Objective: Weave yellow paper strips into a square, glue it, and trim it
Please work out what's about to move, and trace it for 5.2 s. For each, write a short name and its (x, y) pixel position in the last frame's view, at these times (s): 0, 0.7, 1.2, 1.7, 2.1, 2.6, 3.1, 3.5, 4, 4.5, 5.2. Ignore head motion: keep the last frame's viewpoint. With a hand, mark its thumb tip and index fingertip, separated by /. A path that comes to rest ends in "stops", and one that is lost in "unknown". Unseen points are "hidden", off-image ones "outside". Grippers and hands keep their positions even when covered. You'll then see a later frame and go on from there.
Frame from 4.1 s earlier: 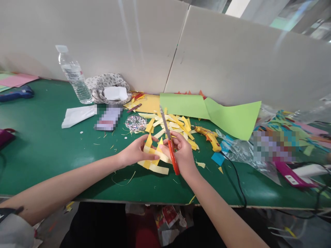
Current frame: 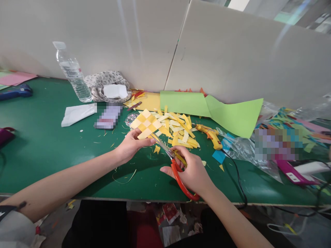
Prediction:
scissors with red and yellow handles: (174, 159) (174, 159) (173, 158) (174, 158) (182, 155) (175, 157) (171, 156) (172, 156) (172, 156) (172, 156) (177, 158)
woven yellow paper square: (146, 123) (147, 121) (149, 123) (149, 123) (143, 120) (148, 123) (152, 127) (152, 126) (152, 126) (152, 126) (145, 130)
left hand: (155, 141)/(155, 132) (153, 137)/(153, 134) (155, 139)/(152, 140) (154, 140)/(151, 139) (153, 136)/(149, 134) (155, 139)/(153, 138) (157, 144)/(157, 141) (158, 144)/(157, 141) (156, 141)/(158, 137) (155, 138)/(153, 143) (150, 133)/(149, 135)
right hand: (164, 167)/(170, 152) (164, 165)/(172, 153) (162, 165)/(170, 151) (163, 165)/(172, 152) (171, 161)/(180, 147) (165, 167)/(173, 148) (162, 164)/(169, 148) (160, 165)/(169, 150) (160, 166)/(170, 152) (161, 165)/(171, 151) (168, 166)/(174, 152)

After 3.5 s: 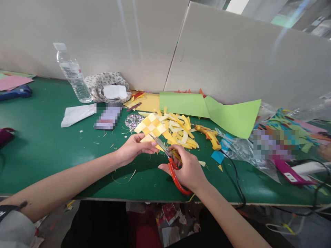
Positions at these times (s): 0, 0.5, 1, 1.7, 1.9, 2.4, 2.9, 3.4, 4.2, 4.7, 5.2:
scissors with red and yellow handles: (171, 156) (171, 156) (171, 156) (176, 158) (179, 161) (187, 152) (187, 146) (189, 146) (195, 143) (196, 143) (159, 157)
woven yellow paper square: (152, 127) (152, 127) (152, 126) (144, 131) (145, 133) (154, 131) (167, 152) (168, 152) (172, 146) (175, 144) (159, 144)
left hand: (157, 144)/(157, 142) (155, 141)/(157, 138) (154, 139)/(152, 143) (150, 134)/(148, 136) (149, 136)/(147, 134) (149, 134)/(149, 132) (162, 160)/(162, 151) (160, 161)/(161, 148) (160, 158)/(156, 150) (156, 143)/(151, 140) (157, 142)/(154, 141)
right hand: (159, 165)/(169, 150) (159, 167)/(169, 152) (160, 165)/(170, 152) (167, 166)/(173, 152) (169, 169)/(173, 157) (177, 157)/(177, 147) (174, 154)/(178, 141) (175, 154)/(179, 140) (180, 151)/(185, 137) (182, 149)/(187, 136) (169, 153)/(158, 146)

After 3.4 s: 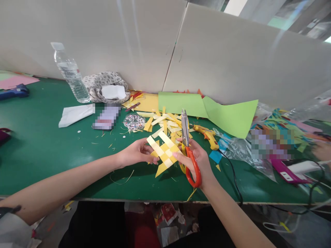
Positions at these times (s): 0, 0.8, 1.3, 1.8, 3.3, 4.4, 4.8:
scissors with red and yellow handles: (187, 146) (193, 143) (194, 142) (158, 157) (164, 149) stops
woven yellow paper square: (167, 152) (170, 146) (173, 144) (158, 144) (154, 150) stops
left hand: (158, 161)/(160, 148) (158, 158)/(154, 150) (154, 143)/(149, 140) (155, 142)/(152, 141) (151, 137)/(149, 139) stops
right hand: (173, 154)/(177, 140) (178, 151)/(183, 137) (180, 149)/(185, 136) (167, 153)/(156, 146) (157, 153)/(164, 139) (155, 153)/(163, 145) (156, 155)/(164, 144)

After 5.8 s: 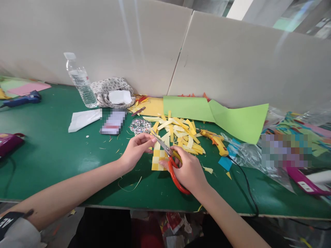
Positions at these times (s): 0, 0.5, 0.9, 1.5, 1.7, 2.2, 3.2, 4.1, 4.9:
scissors with red and yellow handles: (171, 156) (171, 156) (178, 151) (181, 149) (181, 148) (177, 153) (171, 157) (183, 147) (186, 145)
left hand: (157, 139)/(155, 141) (157, 141)/(156, 142) (155, 137)/(153, 139) (158, 149)/(152, 136) (155, 155)/(156, 142) (159, 145)/(157, 144) (160, 144)/(158, 145) (161, 149)/(159, 142) (166, 162)/(163, 147)
right hand: (165, 161)/(170, 149) (165, 161)/(169, 150) (169, 153)/(175, 146) (172, 152)/(180, 143) (172, 152)/(180, 142) (166, 161)/(176, 142) (161, 164)/(170, 151) (174, 150)/(182, 142) (174, 151)/(179, 139)

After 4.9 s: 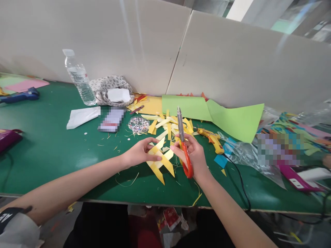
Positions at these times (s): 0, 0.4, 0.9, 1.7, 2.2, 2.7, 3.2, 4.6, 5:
scissors with red and yellow handles: (183, 142) (185, 141) (185, 141) (182, 144) (180, 144) (175, 148) (172, 156) (170, 159) (170, 159)
woven yellow paper square: (158, 158) (154, 146) (154, 138) (155, 137) (163, 132) (158, 139) (147, 129) (152, 126) (152, 126)
left hand: (163, 158)/(161, 144) (153, 133)/(160, 142) (159, 146)/(164, 139) (158, 151)/(155, 137) (154, 135)/(154, 138) (159, 150)/(155, 139) (152, 139)/(148, 128) (153, 142)/(150, 125) (154, 142)/(151, 127)
right hand: (171, 148)/(176, 136) (173, 146)/(176, 137) (171, 145)/(178, 137) (169, 147)/(175, 138) (166, 147)/(172, 139) (162, 151)/(169, 142) (163, 160)/(170, 148) (158, 165)/(168, 150) (158, 165)/(168, 150)

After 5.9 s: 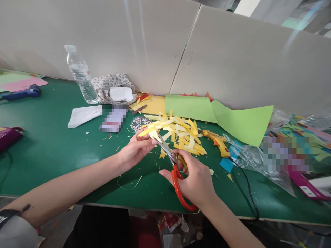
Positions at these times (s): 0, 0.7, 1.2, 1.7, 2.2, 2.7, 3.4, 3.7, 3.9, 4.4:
left hand: (157, 142)/(153, 126) (157, 144)/(154, 128) (158, 145)/(157, 130) (159, 145)/(157, 126) (158, 145)/(155, 136) (158, 144)/(156, 132) stops
right hand: (163, 170)/(173, 153) (160, 173)/(172, 155) (160, 172)/(173, 153) (161, 170)/(172, 153) (160, 172)/(172, 155) (160, 173)/(171, 156) (163, 170)/(172, 157) (164, 168)/(173, 157) (166, 167)/(174, 157) (170, 167)/(178, 157)

